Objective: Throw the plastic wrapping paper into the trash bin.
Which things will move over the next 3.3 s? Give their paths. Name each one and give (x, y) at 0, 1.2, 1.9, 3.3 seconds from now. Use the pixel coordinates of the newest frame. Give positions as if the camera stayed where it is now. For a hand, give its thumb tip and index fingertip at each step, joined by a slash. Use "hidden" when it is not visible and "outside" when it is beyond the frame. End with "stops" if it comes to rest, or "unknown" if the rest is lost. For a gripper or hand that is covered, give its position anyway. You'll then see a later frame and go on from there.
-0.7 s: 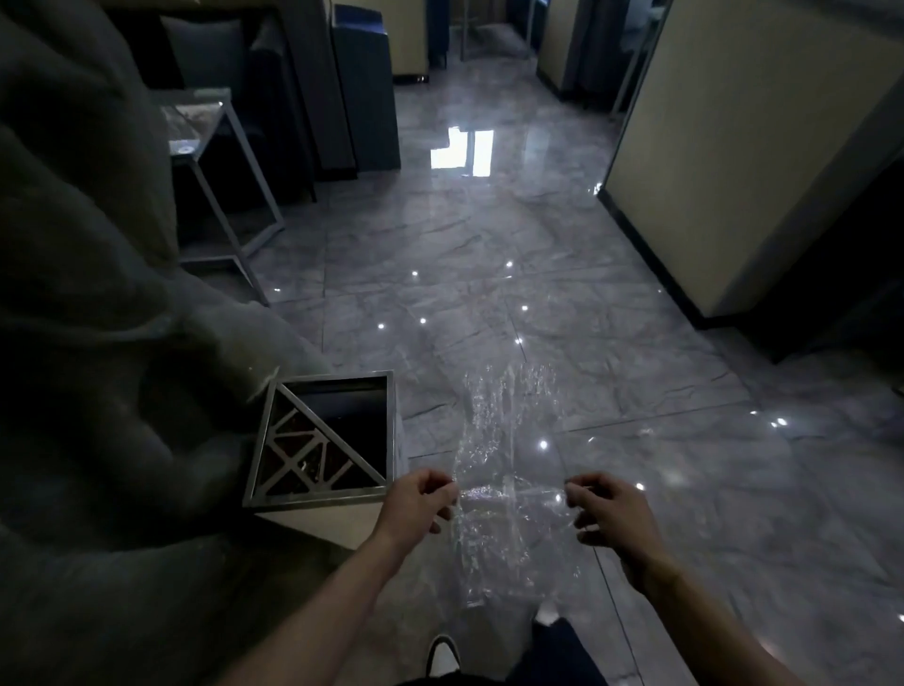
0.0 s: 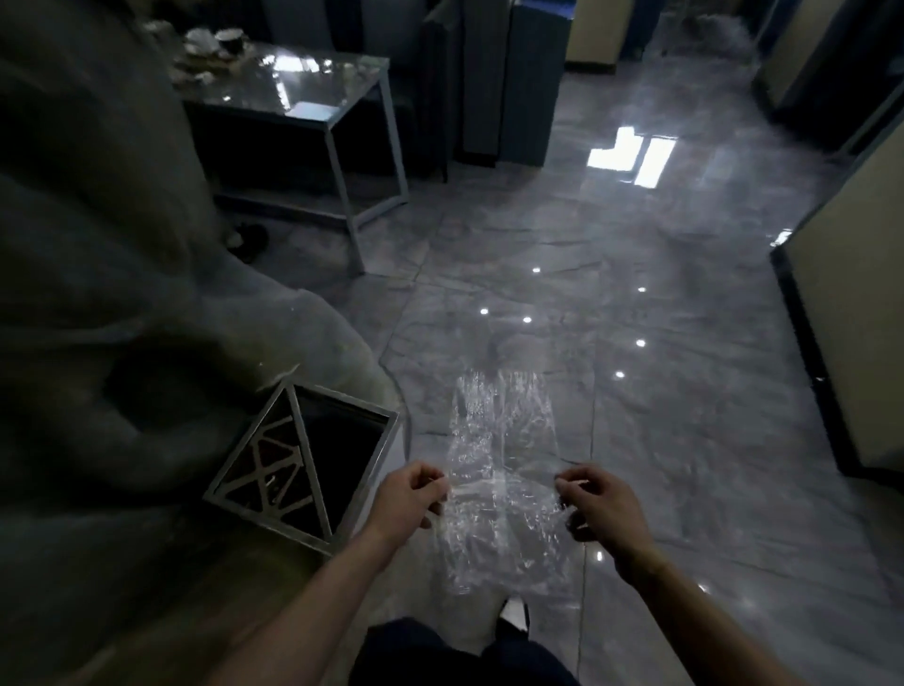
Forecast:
clear plastic wrapping sheet: (503, 484) (370, 459) (398, 428) (370, 441)
left hand: (443, 483)/(443, 485) (356, 490)/(358, 493) (384, 464)/(377, 463) (361, 474)/(357, 470)
right hand: (558, 479)/(553, 483) (380, 399)/(384, 406) (383, 380)/(380, 384) (385, 421)/(367, 421)

